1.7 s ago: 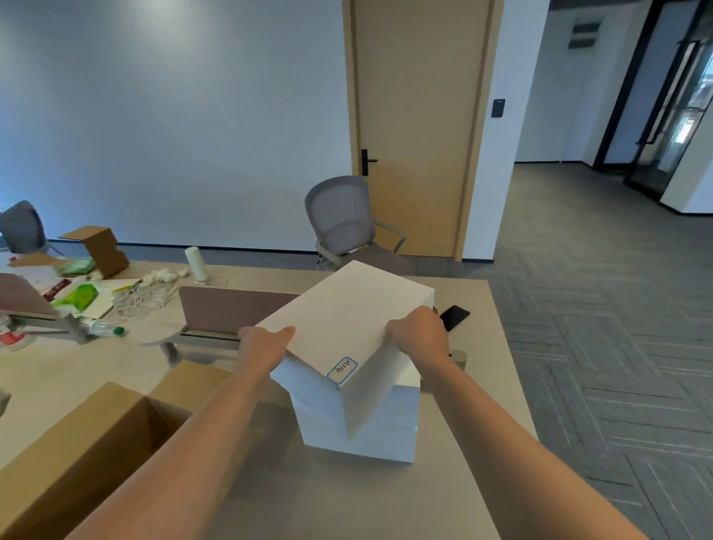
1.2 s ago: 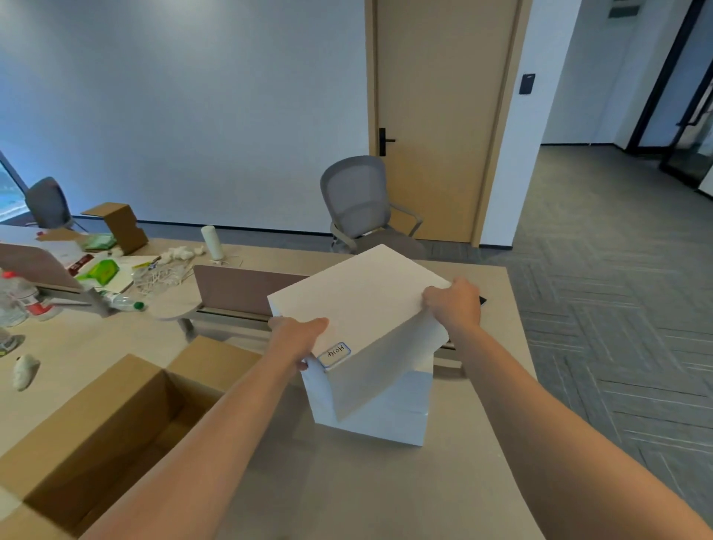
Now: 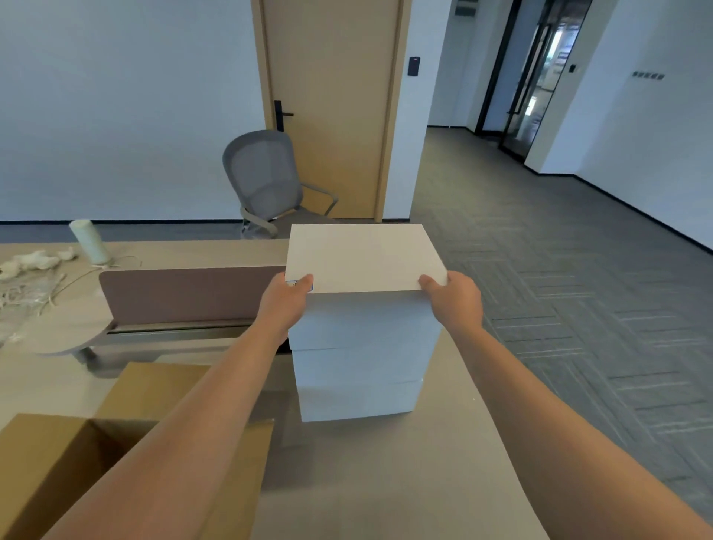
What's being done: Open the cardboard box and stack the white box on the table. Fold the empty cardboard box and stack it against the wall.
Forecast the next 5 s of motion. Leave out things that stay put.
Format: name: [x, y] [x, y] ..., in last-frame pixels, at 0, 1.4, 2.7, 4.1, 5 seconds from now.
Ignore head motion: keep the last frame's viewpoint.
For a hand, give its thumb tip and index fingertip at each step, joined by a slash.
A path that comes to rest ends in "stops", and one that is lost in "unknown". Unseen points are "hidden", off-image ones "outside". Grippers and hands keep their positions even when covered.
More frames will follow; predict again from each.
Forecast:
white box with small label: [364, 284] [344, 285] stops
brown cardboard box: [117, 457] [117, 457] outside [123, 520] outside
left hand: [309, 277]/[307, 287] outside outside [48, 494]/[40, 523] outside
right hand: [425, 274]/[434, 290] outside/[180, 530] outside [198, 381]/[219, 348] [142, 514]/[134, 518]

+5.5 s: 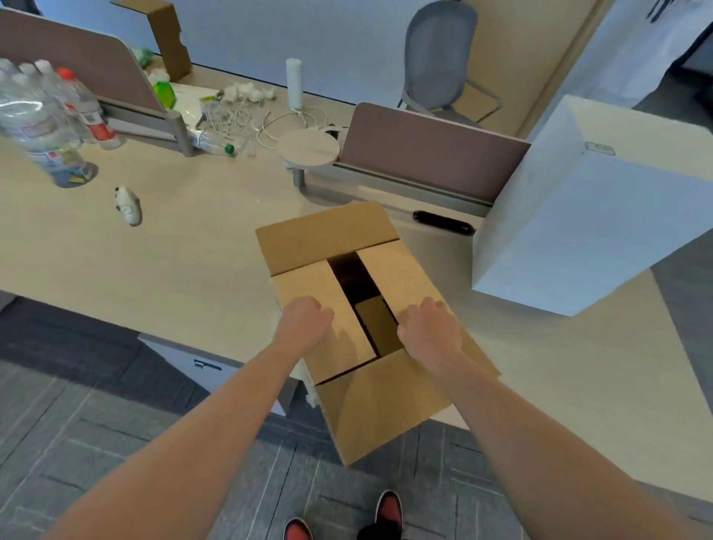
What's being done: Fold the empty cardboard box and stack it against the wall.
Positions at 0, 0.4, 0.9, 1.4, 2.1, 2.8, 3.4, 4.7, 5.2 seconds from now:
brown cardboard box: [362, 323] [366, 312] [380, 309] [394, 303] [370, 293] [356, 281] [357, 283] [366, 299] [364, 300]
left hand: [323, 307]/[320, 317] [328, 316]/[323, 325] [332, 373]/[299, 377] [303, 311]/[308, 322] [336, 308]/[337, 322] [296, 208]/[299, 211] [289, 200]/[279, 201] [350, 280]/[332, 261] [348, 285]/[332, 261]

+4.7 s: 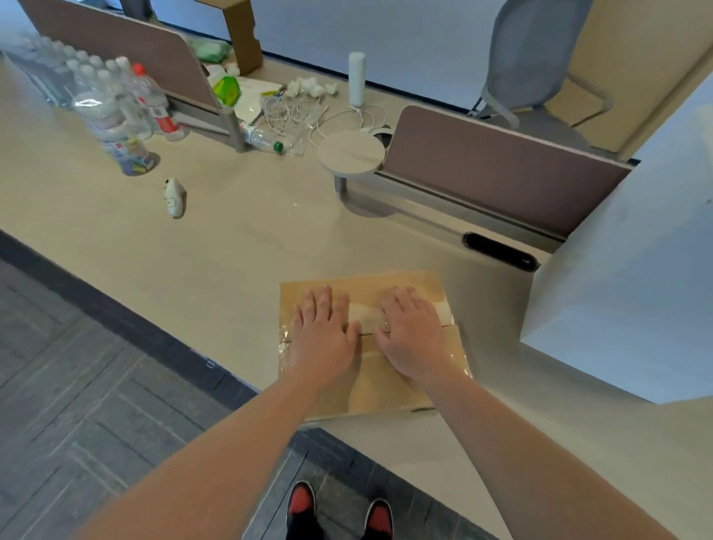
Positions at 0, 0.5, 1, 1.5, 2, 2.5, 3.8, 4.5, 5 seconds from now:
brown cardboard box: [370, 343] [368, 342] [369, 344] [364, 351] [352, 347] [331, 350] outside hidden hidden
left hand: [354, 318]/[340, 290] [352, 322]/[341, 290] [352, 324]/[344, 292] [338, 290]/[328, 276] [312, 275]/[309, 266] [306, 290]/[299, 283] outside outside unknown
right hand: [377, 326]/[383, 298] [366, 331]/[375, 295] [366, 333]/[374, 295] [433, 323]/[455, 305] [412, 355]/[453, 341] [386, 370]/[427, 375] unknown

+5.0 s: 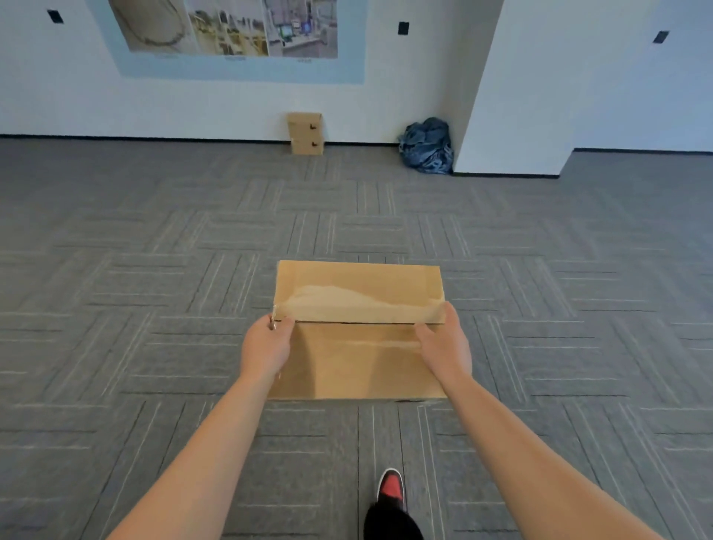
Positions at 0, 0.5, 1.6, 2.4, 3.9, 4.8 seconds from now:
brown cardboard box: [356, 331] [324, 201] [312, 91] [285, 63] [296, 81] [301, 100]
left hand: [289, 314]/[293, 326] [275, 193]/[279, 202] [284, 83]/[285, 90] [264, 58]/[260, 65] [283, 81]/[282, 79] [288, 98]/[289, 96]
right hand: [425, 322]/[441, 300] [367, 190]/[372, 180] [336, 85]/[339, 83] [304, 56]/[306, 55] [308, 81]/[315, 79] [312, 98]/[315, 98]

